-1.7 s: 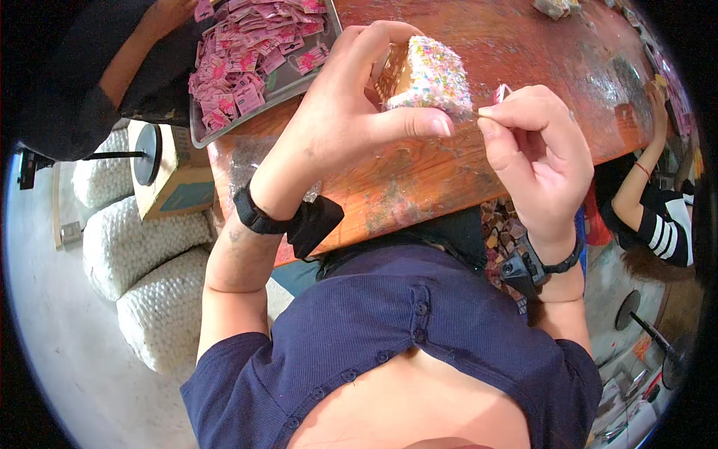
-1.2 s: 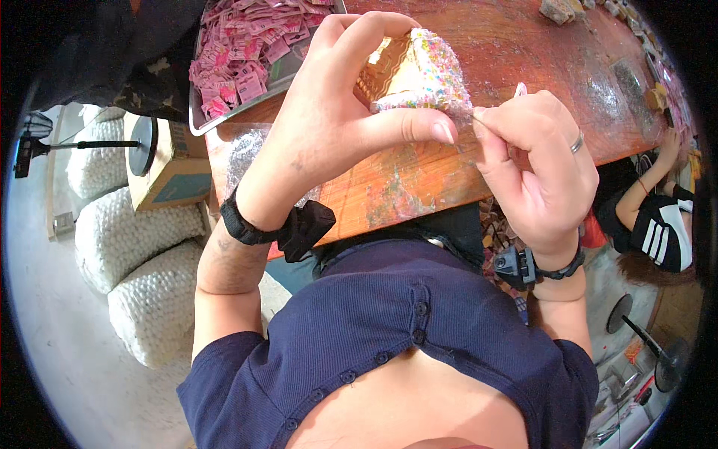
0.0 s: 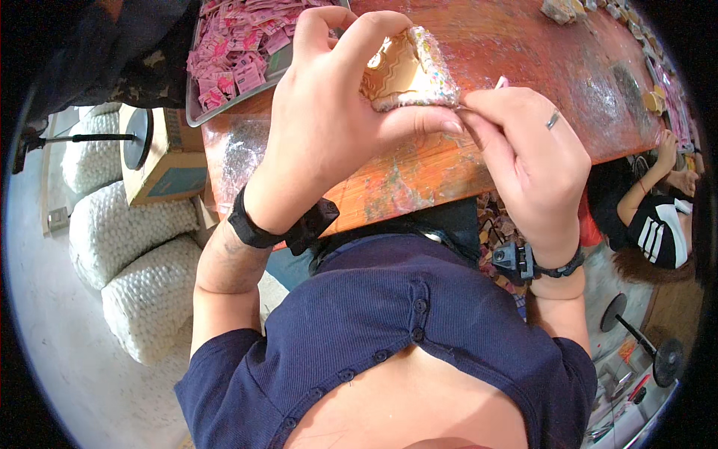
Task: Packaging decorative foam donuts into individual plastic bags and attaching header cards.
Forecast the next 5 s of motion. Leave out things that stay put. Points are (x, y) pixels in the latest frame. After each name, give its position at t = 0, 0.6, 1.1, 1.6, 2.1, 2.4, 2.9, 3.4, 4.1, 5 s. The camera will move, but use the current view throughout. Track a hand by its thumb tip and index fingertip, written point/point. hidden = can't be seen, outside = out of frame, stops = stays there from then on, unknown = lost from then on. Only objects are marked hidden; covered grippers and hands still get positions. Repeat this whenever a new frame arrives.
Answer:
foam gingerbread house with sprinkled roof: (411, 72) (400, 107) (400, 111) (575, 231) hidden hidden hidden hidden hidden hidden
pink header card: (501, 83) (458, 103) (453, 122) hidden hidden hidden hidden hidden hidden hidden
pink header card: hidden hidden hidden hidden hidden hidden (272, 56) (247, 129) (230, 158) hidden
left hand: (439, 138)/(409, 28) (431, 165)/(406, 73) (421, 160)/(396, 79) (279, 126)/(280, 105) (269, 171)/(269, 161) (254, 181)/(251, 162) (231, 159)/(234, 151) (224, 159)/(219, 152) (221, 168)/(221, 160) (269, 168)/(279, 131)
right hand: (478, 125)/(474, 98) (457, 153)/(408, 116) (449, 155)/(427, 87) (570, 258)/(582, 211) (462, 74)/(461, 32) (313, 42)/(311, 25) (276, 35)/(278, 36) (240, 119)/(247, 114) (242, 159)/(240, 152) (270, 156)/(285, 174)

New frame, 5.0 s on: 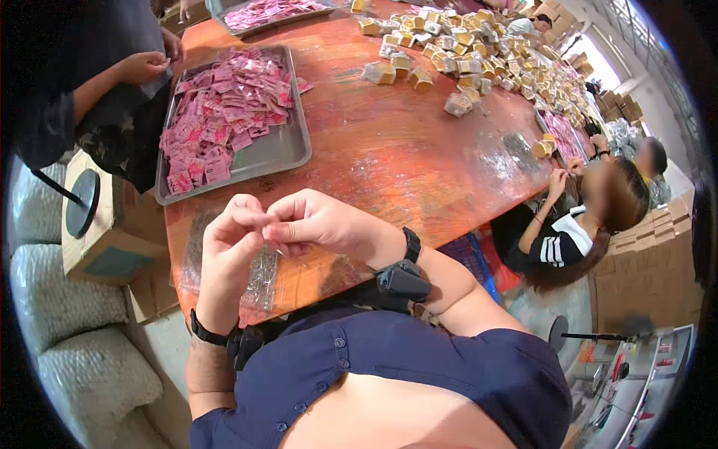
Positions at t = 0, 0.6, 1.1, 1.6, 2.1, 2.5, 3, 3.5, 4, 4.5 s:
foam gingerbread house with sprinkled roof: (459, 104) (459, 104) (459, 104) (453, 106) (416, 114) (332, 129) (276, 162) (293, 173) (280, 176) (270, 160)
pink header card: hidden hidden (461, 211) (478, 233) (458, 197) (421, 141) (383, 145) (391, 156) hidden hidden
left hand: (266, 239)/(272, 213) (358, 237)/(359, 234) (467, 155)/(466, 147) (452, 130)/(458, 111) (409, 107)/(417, 113) (310, 121)/(340, 117) (191, 156)/(281, 141) (191, 162)/(301, 152) (226, 171)/(279, 138) (273, 187)/(250, 138)
right hand: (267, 230)/(273, 246) (354, 231)/(356, 233) (473, 202)/(474, 201) (489, 226)/(491, 227) (470, 188)/(473, 188) (405, 164)/(409, 161) (352, 186)/(352, 176) (363, 198)/(368, 191) (366, 189)/(356, 178) (362, 173)/(353, 162)

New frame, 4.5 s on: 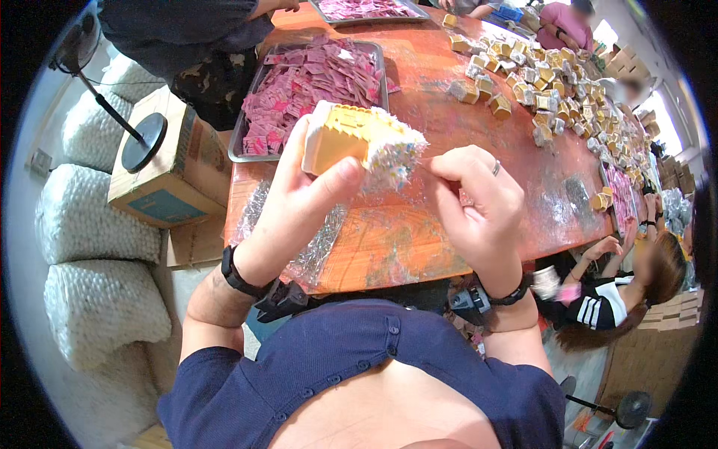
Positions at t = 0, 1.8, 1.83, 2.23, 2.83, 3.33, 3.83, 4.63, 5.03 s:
pink header card: hidden hidden hidden hidden hidden (349, 121) (339, 109) (310, 181) (352, 198)
left hand: (360, 170)/(345, 120) (308, 241)/(305, 228) (308, 239)/(305, 229) (298, 231)/(296, 229) (273, 233)/(271, 227) (272, 227)/(269, 217) (255, 180)/(257, 166) (300, 170)/(302, 167) (334, 175)/(339, 169)
right hand: (443, 179)/(439, 167) (501, 295)/(520, 277) (496, 279)/(512, 258) (333, 155)/(333, 138) (336, 125)/(336, 96) (350, 117)/(348, 113) (362, 97)/(344, 88) (320, 176)/(309, 159) (344, 173)/(340, 168)

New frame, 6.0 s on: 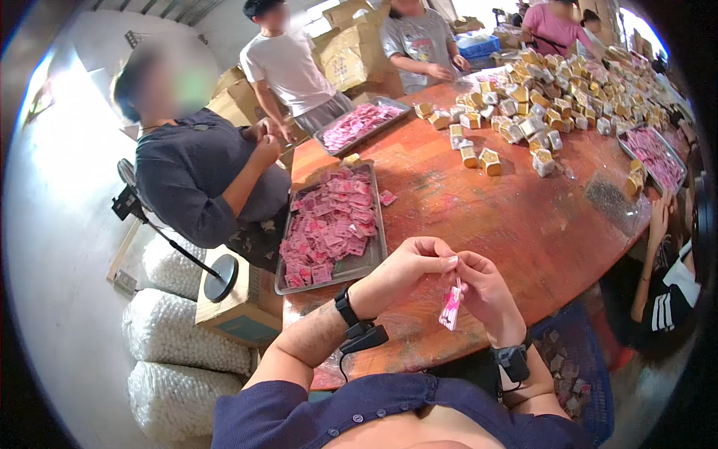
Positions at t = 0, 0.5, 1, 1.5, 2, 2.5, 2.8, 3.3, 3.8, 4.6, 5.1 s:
foam gingerbread house with sprinkled roof: (469, 155) (469, 155) (469, 154) (470, 196) (464, 271) (432, 228) (415, 257) (382, 248) (377, 263) (400, 257) (423, 255)
foam gingerbread house with white roof: (490, 162) (490, 162) (490, 162) (487, 195) hidden hidden hidden (439, 266) (439, 266) (439, 266) hidden
pink header card: (451, 305) (489, 272) (516, 284) (532, 296) (521, 298) (509, 282) (508, 285) (477, 275) (488, 272) (508, 265) (460, 246)
left hand: (451, 260)/(448, 263) (496, 235)/(495, 233) (479, 171)/(467, 145) (483, 214)/(483, 182) (444, 296)/(458, 252) (414, 255)/(429, 211) (404, 268)/(428, 238) (347, 238)/(381, 226) (346, 254)/(377, 259) (372, 243)/(401, 250) (404, 235)/(435, 242)
right hand: (462, 260)/(452, 264) (502, 243)/(498, 243) (528, 266)/(525, 270) (544, 280)/(543, 280) (530, 279)/(529, 280) (508, 272)/(508, 273) (509, 269)/(509, 271) (481, 260)/(481, 259) (493, 253)/(492, 255) (513, 249)/(515, 250) (462, 260)/(464, 259)

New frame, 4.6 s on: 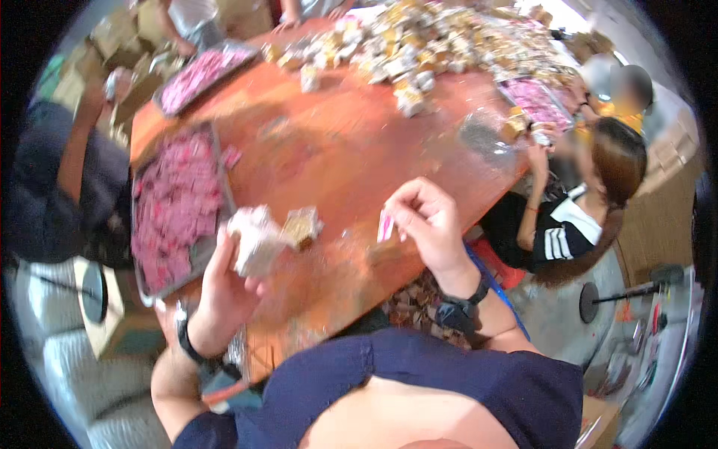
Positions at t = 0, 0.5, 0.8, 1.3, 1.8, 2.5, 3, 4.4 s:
foam gingerbread house with sprinkled roof: (256, 240) (290, 235) (297, 240) (294, 244) (290, 250) (287, 276) (273, 266) (273, 295)
pink header card: (386, 226) (327, 221) (335, 221) (336, 226) (336, 256) (336, 299) hidden hidden
left hand: (220, 226)/(255, 226) (255, 214)/(294, 215) (260, 216)/(303, 220) (262, 223)/(304, 224) (258, 232)/(296, 230) (250, 259)/(293, 252) (261, 264)/(254, 234) (249, 274)/(272, 265)
right hand: (390, 207)/(392, 208) (333, 236)/(336, 236) (341, 237)/(345, 237) (342, 247)/(346, 247) (336, 254)/(342, 252) (341, 284)/(340, 281) (332, 268)/(331, 263) (288, 322)/(255, 265)

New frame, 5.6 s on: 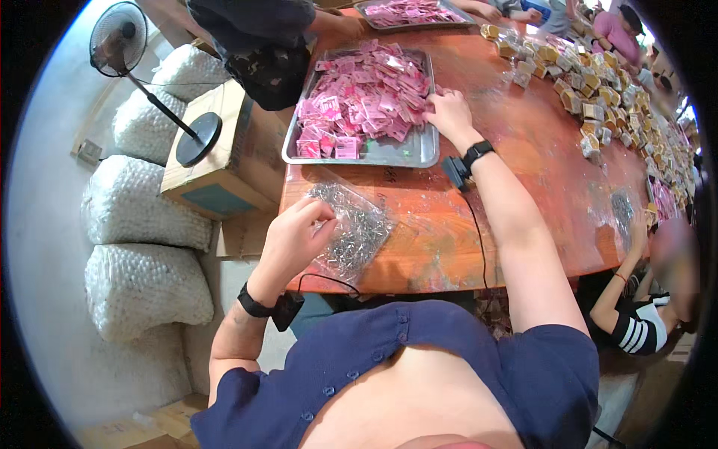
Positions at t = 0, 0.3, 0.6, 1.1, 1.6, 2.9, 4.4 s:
pink header card: (432, 107) (428, 106) (433, 101) (411, 119) (396, 174) (409, 246) (465, 315)
left hand: (331, 225)/(330, 219) (308, 196)/(306, 198) (321, 191)/(318, 191) (341, 169)/(340, 161) (361, 180)/(361, 172) (395, 229)/(399, 227) (456, 306)/(465, 269)
right hand: (426, 114)/(430, 102) (426, 106)/(434, 105) (432, 105)/(442, 106) (424, 128)/(418, 127) (406, 187)/(414, 181) (410, 241)/(398, 216) (458, 284)/(451, 287)

